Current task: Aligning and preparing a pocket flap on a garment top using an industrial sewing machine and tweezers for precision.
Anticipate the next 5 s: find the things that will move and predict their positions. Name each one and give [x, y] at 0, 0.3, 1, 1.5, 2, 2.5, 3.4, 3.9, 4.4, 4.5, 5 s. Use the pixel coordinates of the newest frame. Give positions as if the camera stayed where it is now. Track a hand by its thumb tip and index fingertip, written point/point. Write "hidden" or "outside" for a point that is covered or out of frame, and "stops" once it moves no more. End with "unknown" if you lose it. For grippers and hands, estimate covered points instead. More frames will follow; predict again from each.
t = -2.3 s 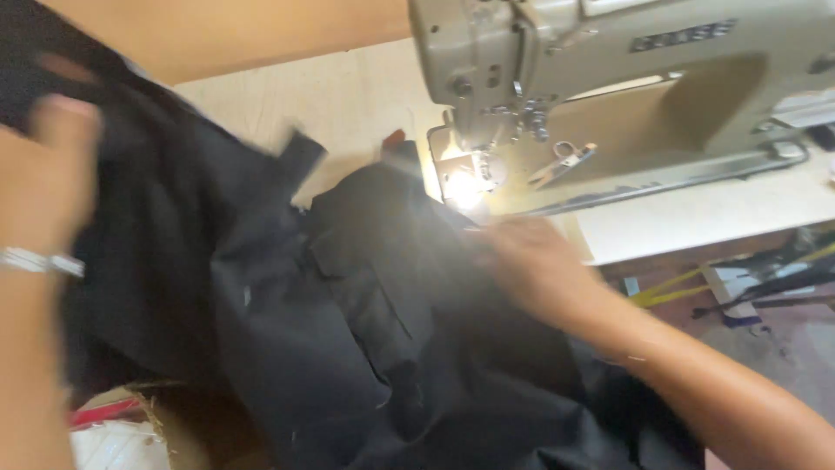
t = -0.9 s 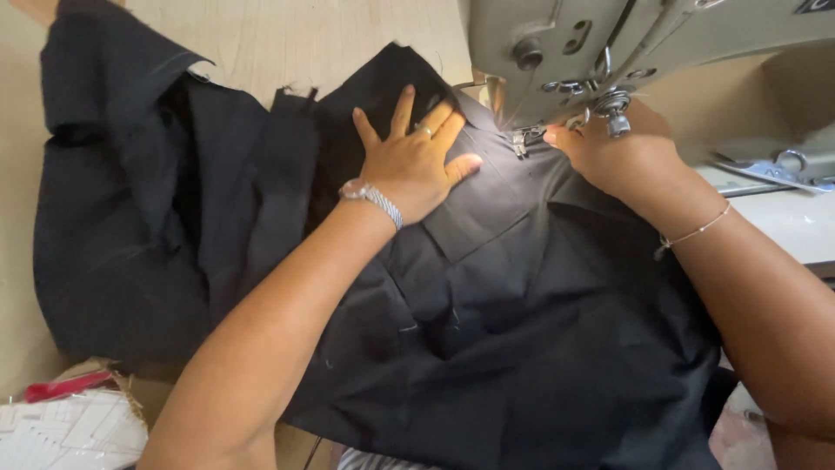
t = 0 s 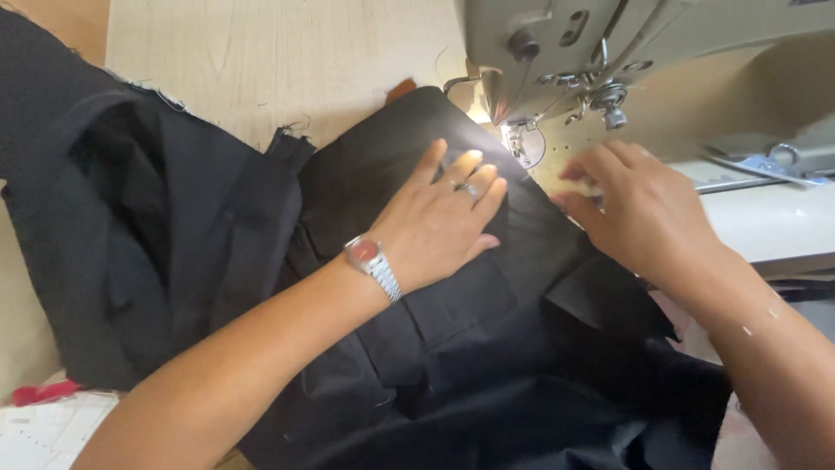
black garment with flap pocket: [378, 307] [384, 307] [385, 310] [380, 308] [381, 343] [398, 354] [393, 345] [389, 342] [388, 346] stops
left hand: [495, 243]/[499, 179] [517, 240]/[498, 148] [527, 242]/[524, 152] [519, 208]/[485, 137] [507, 251]/[499, 219] [518, 241]/[508, 225] [487, 242]/[486, 261] [510, 254]/[530, 213] [493, 234]/[517, 207] stops
right hand: [563, 199]/[573, 181] [551, 157]/[555, 133] [533, 191]/[546, 185] [599, 111]/[621, 119] [648, 323]/[665, 317] [645, 256]/[636, 225] [581, 274]/[580, 278] [547, 354]/[574, 352] [550, 286]/[558, 290] [570, 324]/[577, 332] [541, 294]/[568, 299]

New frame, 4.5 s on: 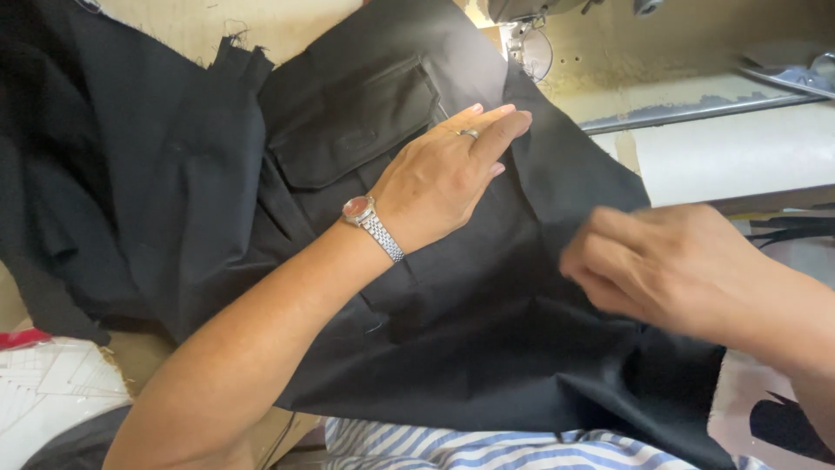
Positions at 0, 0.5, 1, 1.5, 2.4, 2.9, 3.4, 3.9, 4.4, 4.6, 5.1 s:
black garment with flap pocket: [372, 287] [378, 292] [384, 284] [381, 290] [387, 301] [383, 280] [386, 252] [370, 233] [388, 280] stops
left hand: [490, 160]/[518, 126] [495, 160]/[522, 125] [506, 154]/[531, 112] [473, 135]/[478, 117] [497, 141]/[495, 156] [485, 109]/[489, 136] [480, 453]/[452, 426] [538, 181]/[524, 207] [454, 151]/[456, 149] [511, 183]/[521, 148] [524, 233]/[500, 96]
right hand: [575, 259]/[581, 268] [543, 228]/[573, 233] [534, 242]/[544, 252] [565, 233]/[587, 229] [555, 201]/[587, 210] [552, 199]/[581, 206] [576, 191]/[606, 204] [558, 203]/[568, 176] [548, 211]/[515, 194] [549, 211]/[558, 174] [544, 176]/[541, 194]

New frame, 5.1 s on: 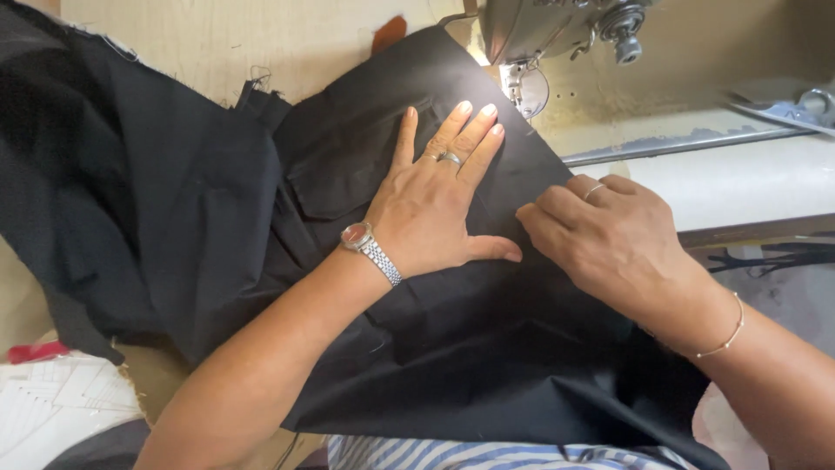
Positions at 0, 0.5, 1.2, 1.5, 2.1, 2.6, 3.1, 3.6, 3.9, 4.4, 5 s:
black garment with flap pocket: [385, 300] [382, 303] [382, 308] [382, 306] [380, 308] [380, 307] [378, 304] [382, 265] [381, 258] [383, 246] [374, 241]
left hand: [521, 258]/[498, 129] [523, 260]/[496, 127] [524, 261]/[494, 128] [523, 262]/[491, 128] [522, 261]/[491, 128] [520, 260]/[490, 127] [519, 257]/[491, 128] [588, 265]/[597, 249] [541, 234]/[560, 211] [558, 201]/[541, 206] [560, 192]/[530, 198]
right hand: [539, 205]/[537, 222] [551, 211]/[532, 210] [568, 229]/[533, 232] [576, 226]/[533, 227] [547, 200]/[541, 215] [542, 221]/[573, 225] [625, 295]/[648, 312] [611, 321]/[623, 267] [623, 292]/[630, 278] [608, 231]/[614, 162] [583, 190]/[579, 154]

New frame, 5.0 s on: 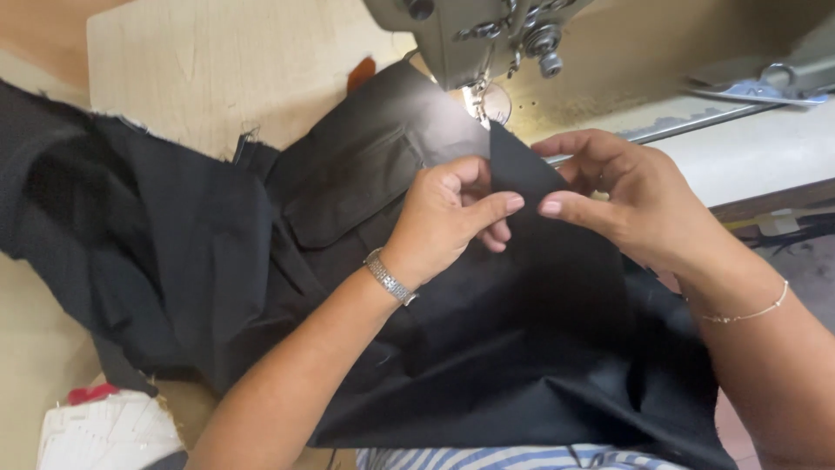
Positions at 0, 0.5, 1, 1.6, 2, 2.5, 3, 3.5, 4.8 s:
black garment with flap pocket: [359, 268] [361, 268] [364, 268] [363, 267] [369, 269] [372, 269] [375, 268] [374, 268] [372, 302]
left hand: [524, 202]/[498, 211] [515, 198]/[520, 190] [554, 225]/[537, 185] [541, 204]/[531, 182] [534, 238]/[511, 241] [521, 220]/[501, 239] [512, 220]/[502, 216] [517, 220]/[506, 199] [510, 232]/[516, 233]
right hand: [547, 197]/[542, 163] [539, 194]/[549, 210] [543, 198]/[547, 203] [548, 196]/[555, 178] [535, 180]/[538, 175] [514, 166]/[535, 151] [512, 150]/[510, 99] [508, 147]/[511, 102] [576, 245]/[575, 239]

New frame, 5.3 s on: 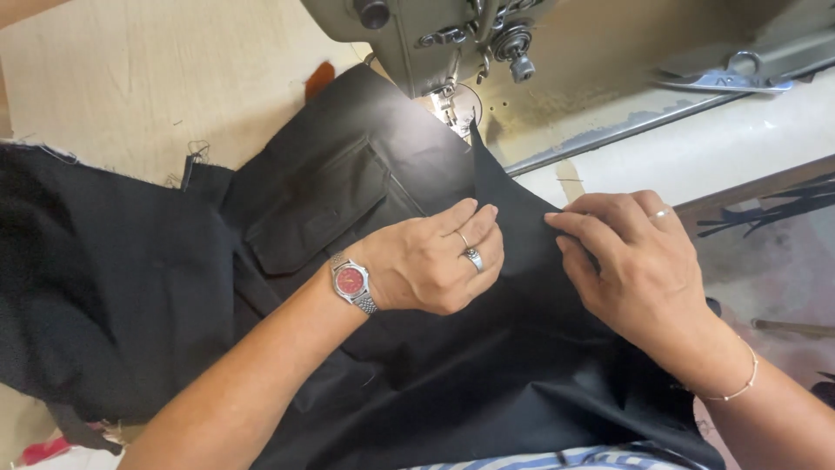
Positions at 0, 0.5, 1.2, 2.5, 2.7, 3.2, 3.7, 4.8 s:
black garment with flap pocket: [346, 326] [344, 320] [344, 296] [347, 327] [346, 319] [343, 305] [344, 299] [342, 285]
left hand: [491, 256]/[494, 246] [462, 214]/[492, 221] [451, 430]/[530, 433] [493, 220]/[479, 237] [468, 183]/[463, 210] [500, 216]/[493, 226] [501, 229]/[481, 231] [478, 225]/[482, 218]
right hand: [566, 228]/[553, 218] [544, 239]/[511, 234] [514, 268]/[509, 247] [502, 275]/[522, 251] [489, 266]/[523, 253] [487, 264]/[519, 250] [489, 268]/[514, 246] [516, 215]/[522, 176]

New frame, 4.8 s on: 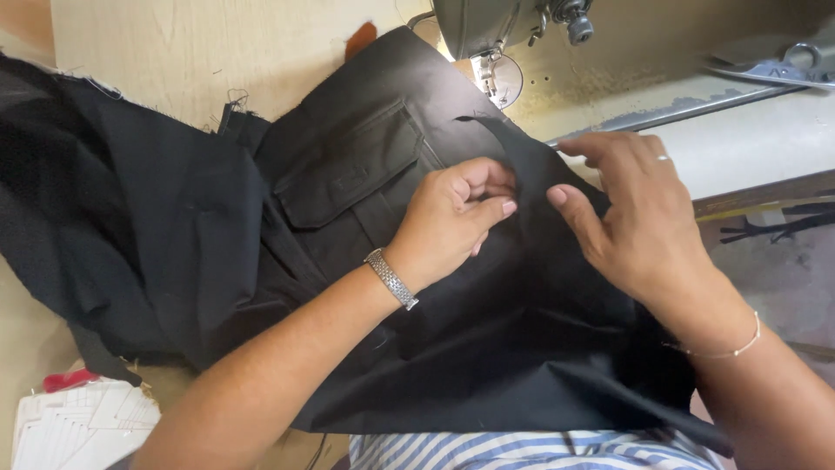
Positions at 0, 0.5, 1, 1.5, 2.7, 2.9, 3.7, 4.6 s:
left hand: [513, 201]/[518, 194] [521, 215]/[514, 197] [518, 215]/[508, 177] [512, 213]/[499, 192] [505, 138]/[478, 143] [485, 132]/[480, 116] [540, 163]/[527, 119] [587, 207]/[569, 183]
right hand: [555, 192]/[565, 153] [533, 203]/[542, 164] [537, 207]/[549, 159] [541, 208]/[568, 158] [532, 236]/[534, 222] [535, 238]/[535, 223] [559, 135]/[565, 124] [621, 171]/[592, 140]

